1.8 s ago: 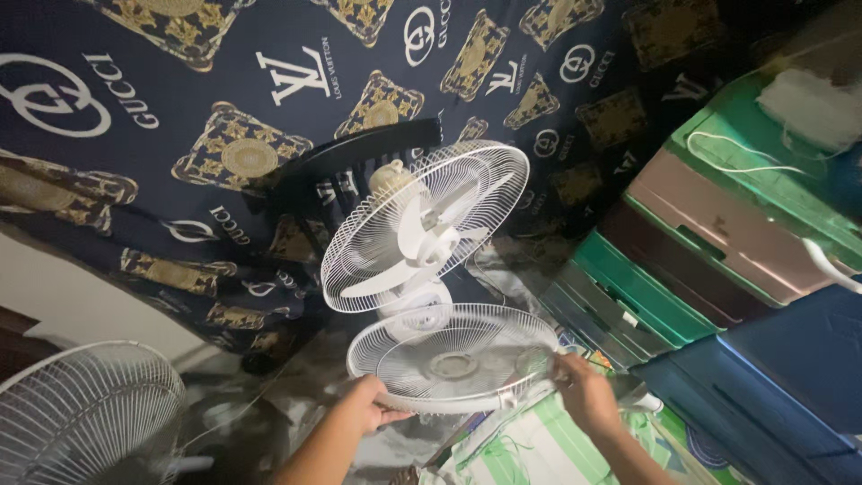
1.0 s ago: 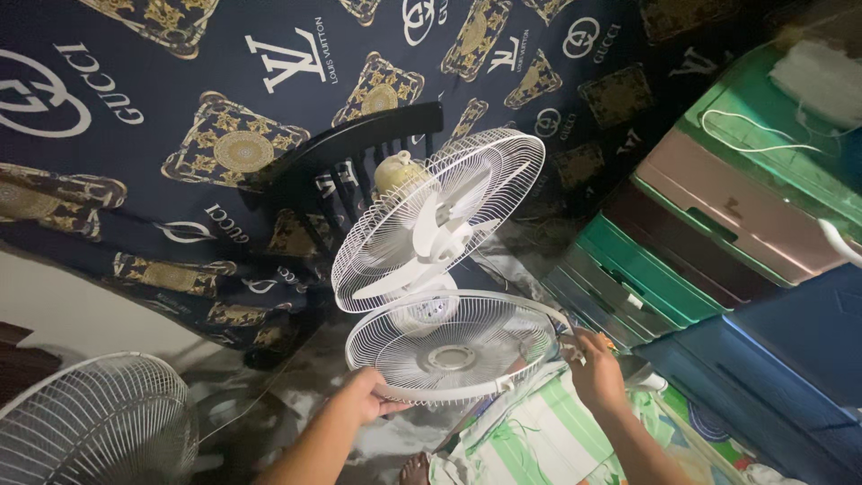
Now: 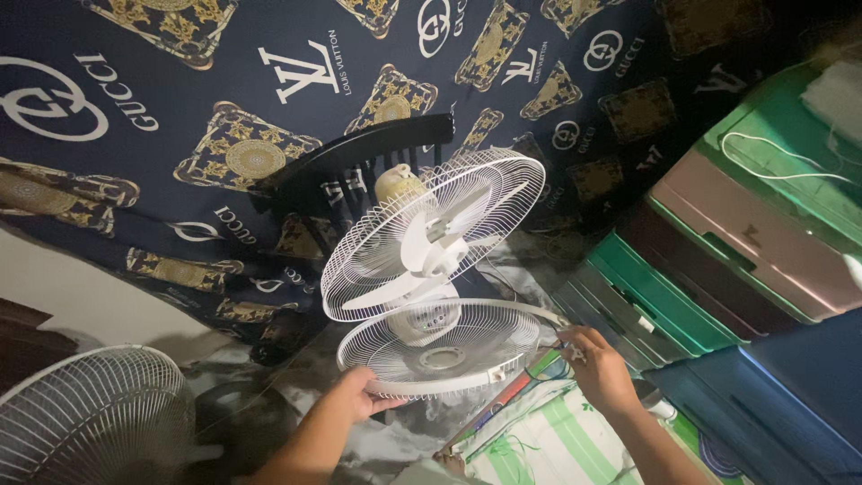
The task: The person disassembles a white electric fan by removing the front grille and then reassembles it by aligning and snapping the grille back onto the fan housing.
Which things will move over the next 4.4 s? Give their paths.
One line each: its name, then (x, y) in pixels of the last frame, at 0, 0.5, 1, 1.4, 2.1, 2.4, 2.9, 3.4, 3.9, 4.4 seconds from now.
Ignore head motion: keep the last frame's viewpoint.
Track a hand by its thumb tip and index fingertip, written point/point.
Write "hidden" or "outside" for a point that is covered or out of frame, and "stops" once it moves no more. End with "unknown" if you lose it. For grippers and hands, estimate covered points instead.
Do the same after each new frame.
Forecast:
white wire front fan grille: (448, 350) (443, 344) (442, 342) (442, 340) (438, 343) (437, 341) (435, 332) stops
white plastic grille rim band: (465, 381) (463, 371) (464, 366) (462, 363) (458, 368) (456, 373) (447, 369) (446, 348) (440, 336) (443, 331)
small thin screwdriver: (566, 345) (533, 341) (517, 339) (505, 333) (496, 332) hidden hidden hidden hidden hidden
left hand: (376, 373)/(386, 372) (375, 366)/(386, 366) (373, 363)/(381, 363) (372, 363)/(381, 361) (368, 365)/(379, 365) (367, 360)/(380, 362) (369, 345)/(373, 344) (413, 340)/(389, 329) (411, 341)/(392, 336) (408, 343)/(407, 341)
right hand: (562, 354)/(559, 334) (538, 363)/(529, 333) (531, 357)/(512, 331) (526, 348)/(508, 329) (510, 351)/(494, 325) (502, 350)/(493, 322) (494, 338)/(498, 320) (486, 331)/(493, 315) stops

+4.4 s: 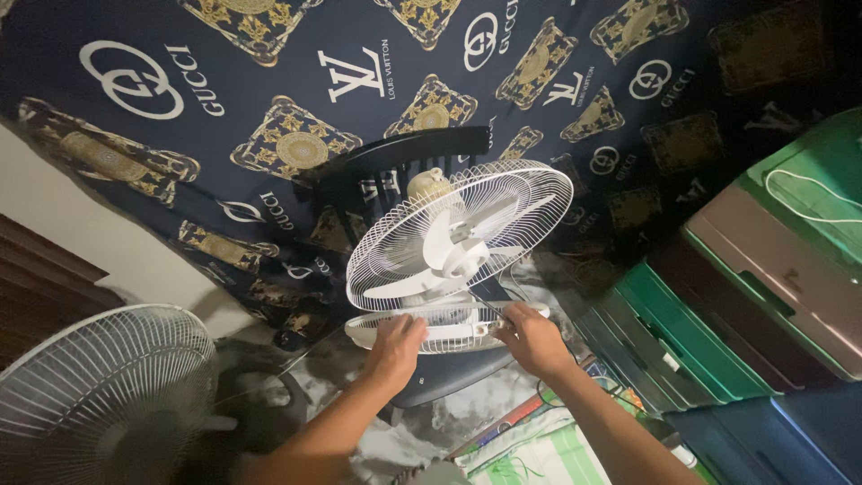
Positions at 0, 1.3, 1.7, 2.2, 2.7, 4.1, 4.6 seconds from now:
white wire front fan grille: (448, 327) (449, 327) (450, 327) (451, 327) (451, 328) (468, 325) (484, 339)
white plastic grille rim band: (458, 330) (462, 325) (464, 326) (464, 329) (467, 330) (487, 279) (507, 281)
small thin screwdriver: hidden (502, 312) (504, 314) (501, 320) hidden (534, 270) (516, 270)
left hand: (423, 336)/(423, 334) (441, 333)/(427, 325) (442, 333)/(430, 321) (443, 336)/(432, 325) (444, 345)/(448, 321) (463, 297)/(467, 276) (490, 299)/(505, 275)
right hand: (495, 333)/(504, 320) (494, 330)/(498, 305) (498, 333)/(497, 307) (497, 338)/(495, 310) (499, 336)/(502, 315) (528, 289)/(531, 267) (521, 299)/(531, 286)

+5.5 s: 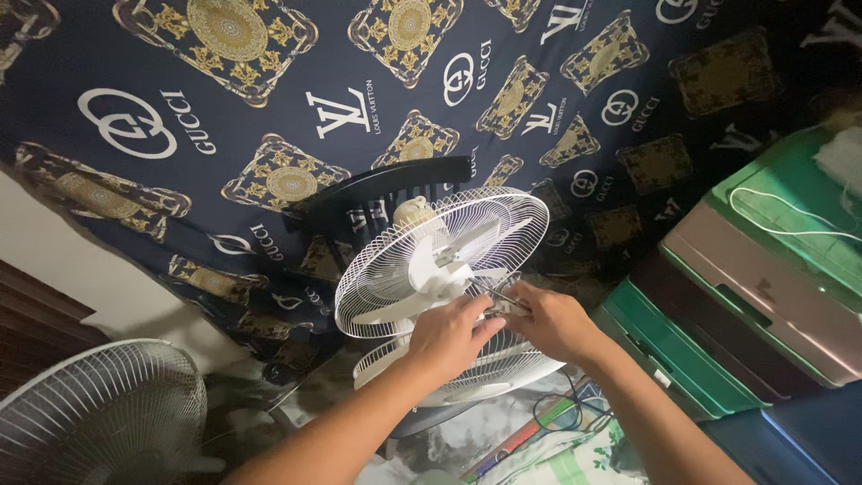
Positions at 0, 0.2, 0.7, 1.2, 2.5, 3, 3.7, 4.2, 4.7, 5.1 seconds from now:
white wire front fan grille: (471, 361) (473, 356) (461, 352) (470, 342) (472, 377) (476, 382) (500, 358) (495, 346) (492, 346) (497, 334)
white plastic grille rim band: (498, 307) (500, 304) (496, 298) (513, 285) (538, 421) (542, 376) (543, 302) (540, 283) stops
small thin screwdriver: (504, 296) (503, 292) (499, 287) (549, 279) (602, 348) (592, 338) (601, 289) (597, 275) stops
left hand: (499, 322)/(488, 305) (502, 318)/(489, 303) (500, 310)/(491, 299) (493, 293)/(487, 277) (496, 445)/(502, 418) (506, 393)/(501, 372) (502, 309)/(495, 293) (495, 289)/(485, 271) (489, 284)/(481, 270) (482, 281)/(471, 263)
right hand: (506, 321)/(513, 301) (507, 318)/(516, 284) (503, 312)/(510, 290) (534, 295)/(542, 278) (580, 372)/(580, 368) (583, 348)/(583, 367) (591, 318)/(590, 310) (588, 299)/(584, 295) (584, 299)/(579, 300) (587, 302)/(583, 302)

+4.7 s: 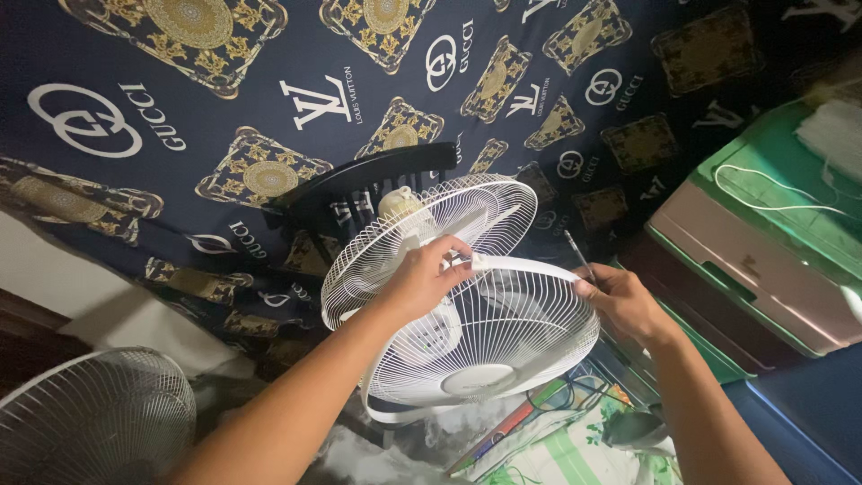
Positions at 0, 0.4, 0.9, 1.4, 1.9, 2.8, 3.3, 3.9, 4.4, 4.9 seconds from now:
white wire front fan grille: (481, 333) (485, 321) (499, 322) (492, 330) (495, 323) (495, 344) (504, 344) (514, 344) (511, 327) (530, 313)
white plastic grille rim band: (525, 265) (530, 261) (569, 258) (573, 276) (589, 259) (607, 251) (546, 249) (586, 245) (583, 236) (650, 215)
small thin screwdriver: (580, 257) (582, 259) (622, 258) (633, 273) (640, 269) (642, 279) (594, 260) (635, 268) (626, 254) (691, 250)
left hand: (475, 270)/(467, 256) (468, 267)/(457, 248) (403, 249)/(402, 236) (376, 270)/(376, 258) (421, 280)/(415, 270) (440, 303)/(435, 300) (486, 296)/(473, 301) (473, 298)/(464, 296) (471, 284)/(459, 290) (428, 267)/(419, 277)
right hand: (575, 284)/(570, 285) (578, 287)/(575, 287) (615, 285)/(612, 297) (620, 304)/(612, 309) (629, 294)/(618, 306) (632, 300)/(620, 319) (588, 281)/(594, 299) (629, 290)/(626, 311) (620, 278)/(618, 298) (681, 275)/(664, 298)

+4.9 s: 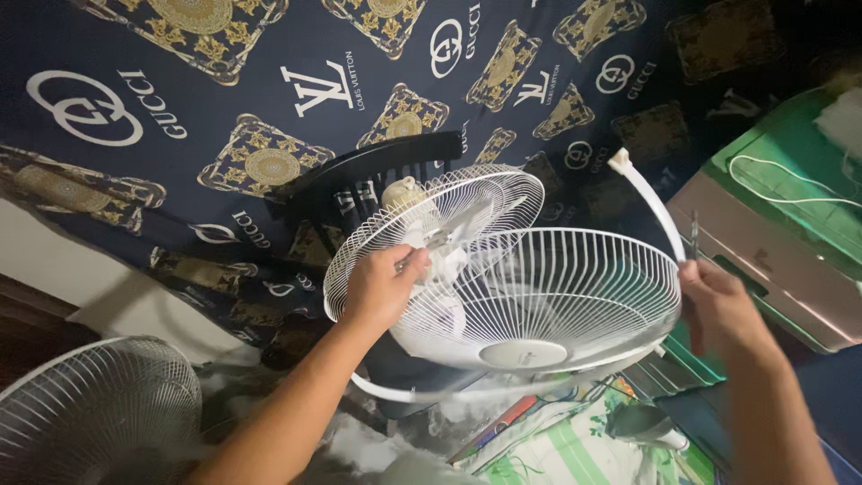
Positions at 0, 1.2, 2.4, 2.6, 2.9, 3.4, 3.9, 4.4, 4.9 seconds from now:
white wire front fan grille: (531, 300) (509, 305) (511, 349) (507, 358) (492, 367) stops
white plastic grille rim band: (653, 202) (612, 219) (586, 308) (558, 339) (548, 363) (553, 362) (549, 359) (543, 356) (537, 353)
small thin screwdriver: (695, 237) (655, 240) hidden hidden hidden hidden hidden hidden hidden
left hand: (429, 254)/(420, 264) (425, 252)/(416, 272) (397, 311)/(386, 328) (389, 334)/(379, 347) (383, 356)/(385, 359) (384, 354)/(377, 366) (389, 358)/(382, 371) (406, 364)/(395, 377) (424, 363)/(409, 373)
right hand: (684, 263)/(666, 286) (651, 259)/(635, 279) (643, 341)/(641, 345) (622, 366)/(630, 365) (607, 387)/(614, 382) (608, 385)/(613, 381) (606, 384)/(611, 380) (601, 385)/(608, 379) (595, 380)/(603, 377)

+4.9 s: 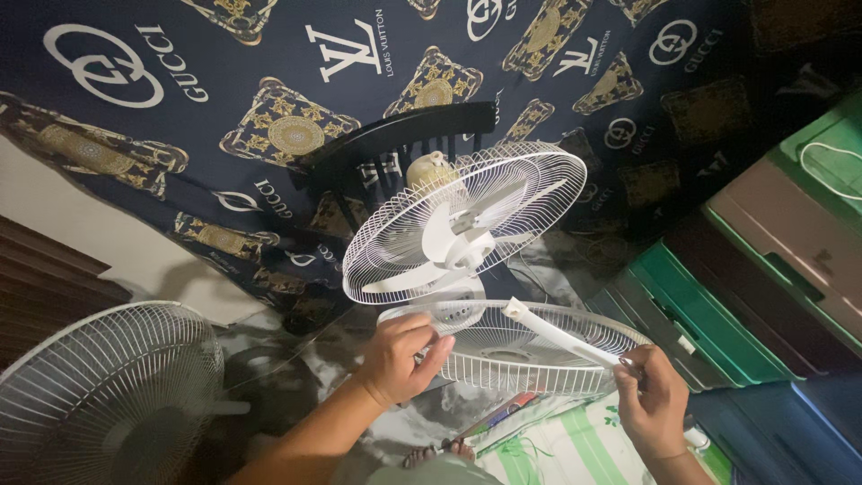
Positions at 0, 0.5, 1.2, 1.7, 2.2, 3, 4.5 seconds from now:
white wire front fan grille: (515, 348) (513, 346) (512, 346) (513, 347) (504, 347) (498, 346) (491, 355)
white plastic grille rim band: (560, 337) (554, 334) (553, 333) (553, 334) (572, 318) (644, 309) (533, 355)
left hand: (449, 339)/(432, 348) (454, 336)/(437, 345) (483, 364)/(455, 352) (488, 380)/(469, 359) (493, 369)/(472, 356) (482, 377)/(462, 368) (472, 363)/(451, 353)
right hand: (620, 369)/(628, 366) (613, 364)/(622, 363) (611, 367)/(619, 362) (610, 367)/(618, 366) (627, 354)/(622, 356) (679, 336)/(658, 335) (605, 353)/(602, 348)

